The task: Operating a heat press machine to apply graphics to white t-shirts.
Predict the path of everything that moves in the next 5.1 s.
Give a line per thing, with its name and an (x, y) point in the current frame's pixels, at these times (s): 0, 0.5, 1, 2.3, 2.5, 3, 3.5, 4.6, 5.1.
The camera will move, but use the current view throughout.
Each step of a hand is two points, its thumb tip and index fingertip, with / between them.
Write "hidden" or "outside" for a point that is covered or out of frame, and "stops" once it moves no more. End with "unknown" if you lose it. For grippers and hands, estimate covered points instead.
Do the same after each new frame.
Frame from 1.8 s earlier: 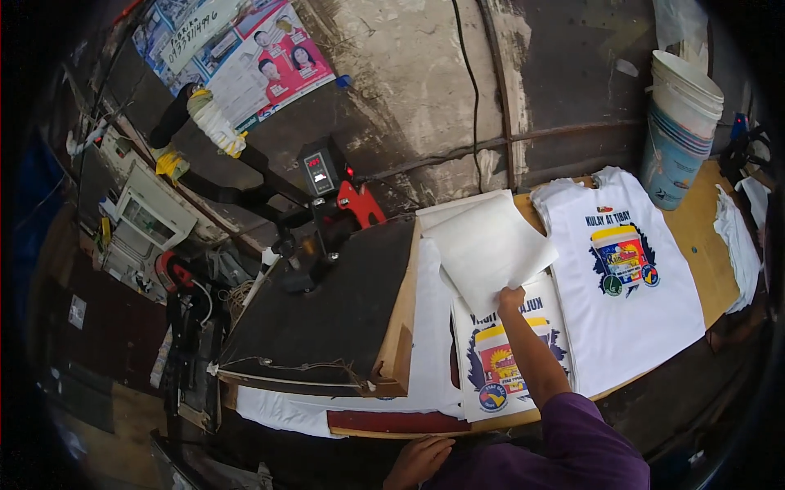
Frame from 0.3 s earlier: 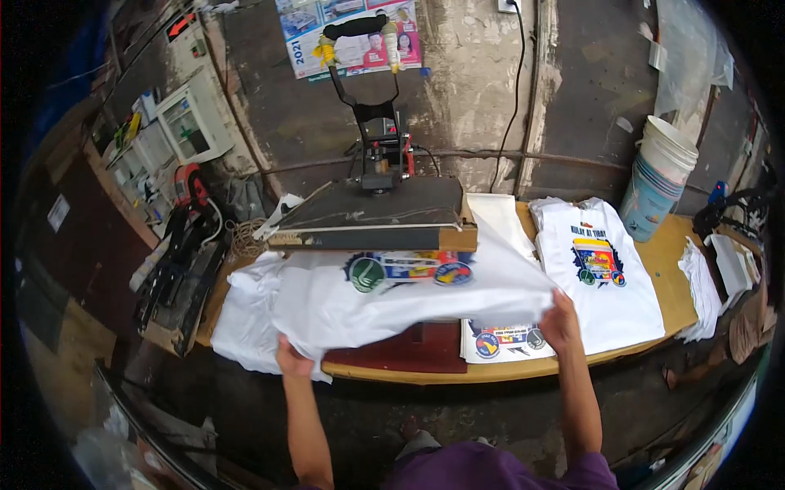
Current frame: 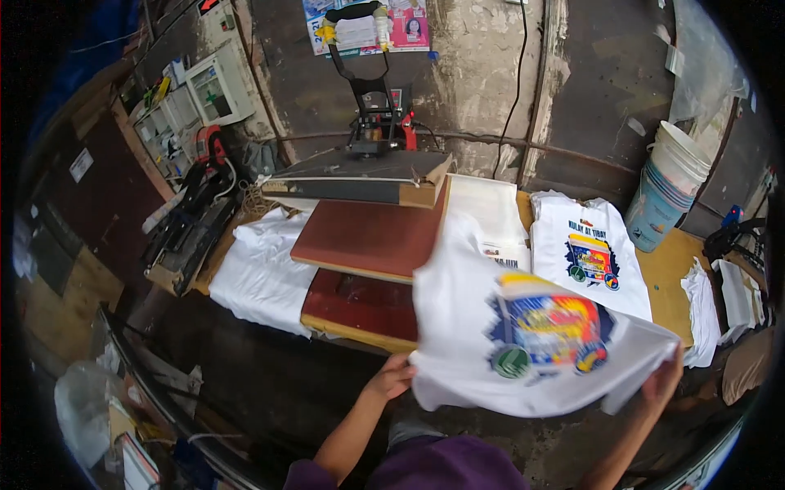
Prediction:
white t-shirt with printed graphic: (534, 337) (597, 348) (657, 283) (613, 269) (618, 273) (619, 274) (551, 290) stops
plain white t-shirt: (264, 269) (264, 269) (264, 269) (264, 269) (264, 269) (264, 269) (264, 269) (264, 269) (267, 249)
left hand: (408, 366)/(423, 347) (477, 308)/(478, 300) (492, 261)/(477, 239) (523, 318)/(523, 310) (520, 313)/(518, 299) (511, 347)/(510, 324) (454, 421)/(447, 404) (316, 321)/(318, 317) (287, 238)/(287, 237)
right hand: (677, 346)/(667, 334) (729, 336)/(717, 327) (723, 301)/(729, 292) (635, 321)/(634, 316) (645, 322)/(644, 313) (639, 348)/(642, 330) (546, 351)/(555, 324) (540, 355)/(560, 336) (428, 384)/(429, 383)

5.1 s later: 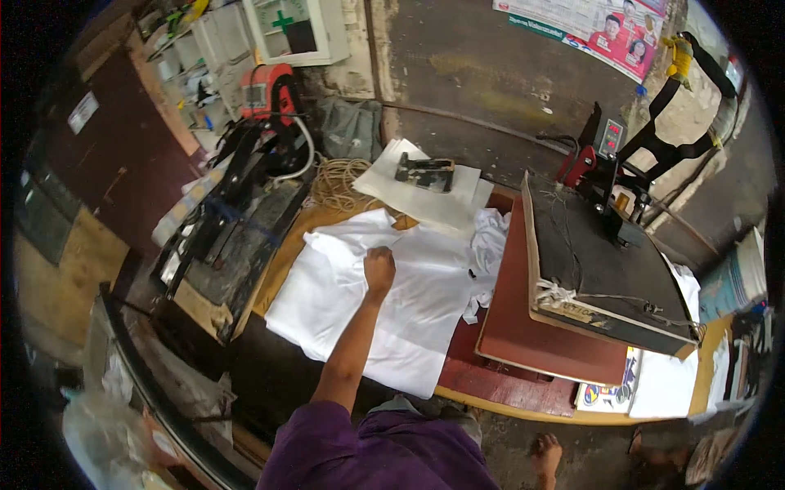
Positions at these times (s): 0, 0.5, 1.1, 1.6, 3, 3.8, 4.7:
plain white t-shirt: (380, 288) (372, 290) (351, 298) (383, 320) outside outside (600, 480)
left hand: (390, 256)/(390, 253) (393, 270)/(394, 275) (377, 315)/(385, 325) (351, 293)/(359, 293) (531, 460)/(534, 454) (537, 489)/(549, 473) (413, 454)/(427, 440)
right hand: (540, 441)/(540, 439) (437, 386)/(440, 381) (388, 327)/(394, 332) (439, 344)/(432, 337) (546, 465)/(547, 458) (558, 489)/(564, 482) (646, 452)/(650, 444)

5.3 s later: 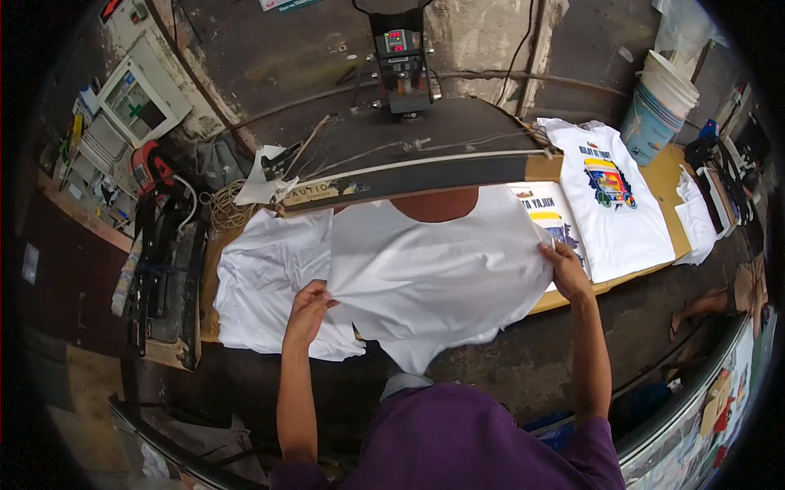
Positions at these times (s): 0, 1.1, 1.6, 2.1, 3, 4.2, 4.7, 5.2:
plain white t-shirt: (435, 276) (438, 293) (449, 355) (463, 377) (423, 252) (426, 241) (424, 250) (418, 246)
left hand: (327, 296)/(326, 295) (321, 307)/(322, 284) (337, 369)/(338, 361) (313, 359)/(291, 316) (278, 169)/(279, 166) (314, 264)/(323, 251) (334, 272)/(335, 261) (320, 224)/(318, 208)
right hand: (539, 251)/(534, 251) (537, 266)/(529, 249) (543, 335)/(542, 328) (584, 310)/(588, 262) (520, 136)/(522, 121) (530, 221)/(514, 214) (528, 243)/(529, 231) (534, 212)/(529, 212)

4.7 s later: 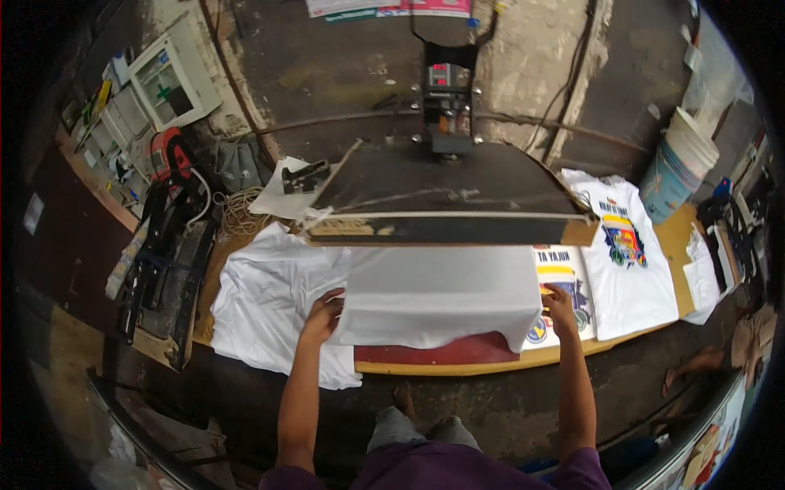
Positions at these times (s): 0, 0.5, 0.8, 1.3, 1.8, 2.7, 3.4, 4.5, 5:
transfer sheet with mirrored graphic: (559, 284) (559, 284) (559, 284) (559, 284) (559, 284) (555, 314) (601, 351) (466, 369) (456, 274)
left hand: (342, 301)/(344, 289) (335, 250)/(335, 233) (330, 262)/(332, 242) (314, 262)/(317, 249) (318, 265)/(320, 254) (319, 354)/(316, 344) (546, 371)/(535, 348) (363, 338)/(363, 310) (370, 260)/(370, 241)
right hand: (541, 296)/(542, 284) (550, 266)/(545, 265) (543, 249)/(533, 246) (550, 270)/(547, 239) (547, 273)/(547, 244) (554, 362)/(554, 351) (612, 379)/(610, 368) (555, 337)/(560, 309) (525, 264)/(527, 245)

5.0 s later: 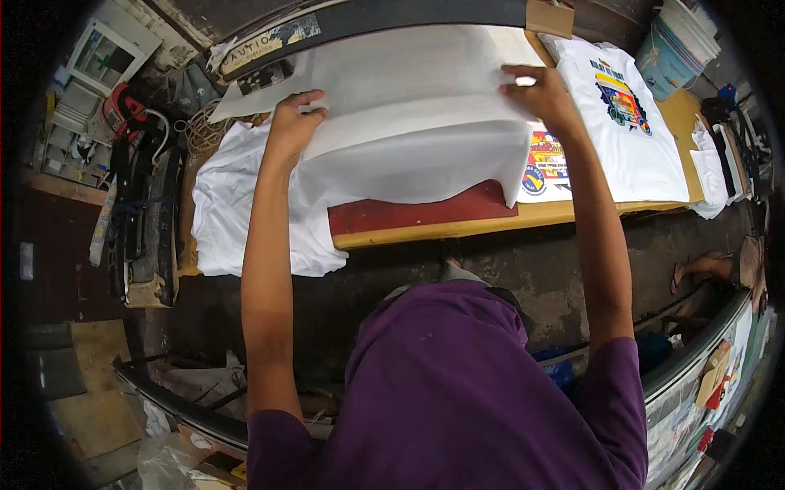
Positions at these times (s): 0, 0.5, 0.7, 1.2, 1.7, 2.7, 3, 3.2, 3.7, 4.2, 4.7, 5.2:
heat press lid with handle: (392, 18) (392, 18) (392, 18) (392, 18) (392, 18) (392, 18) (392, 18) (392, 28) (405, 77) (410, 89) stops
left hand: (322, 113)/(320, 96) (363, 111)/(359, 85) (371, 143)/(366, 109) (384, 178)/(380, 135) unknown
right hand: (503, 91)/(502, 73) (450, 97)/(457, 66) (460, 117)/(470, 81) (458, 159)/(465, 120) (458, 160)/(464, 119) (512, 66)/(514, 14) unknown

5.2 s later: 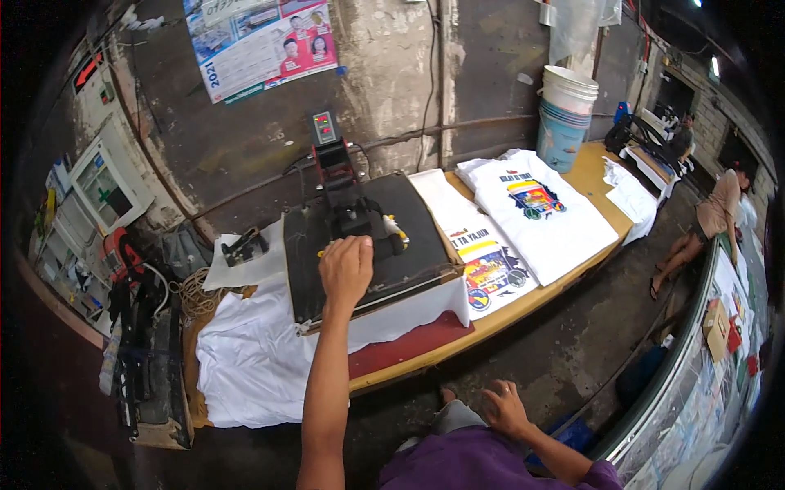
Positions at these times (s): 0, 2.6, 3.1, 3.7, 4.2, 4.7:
heat press lid with handle: (368, 251) (323, 250) (323, 250) (323, 250) (328, 255) (330, 257)
right hand: (487, 410)/(484, 390) (659, 380)/(675, 376) (659, 381)/(675, 376) (661, 375)/(672, 376) (659, 373)/(673, 372) (651, 362)/(666, 359)

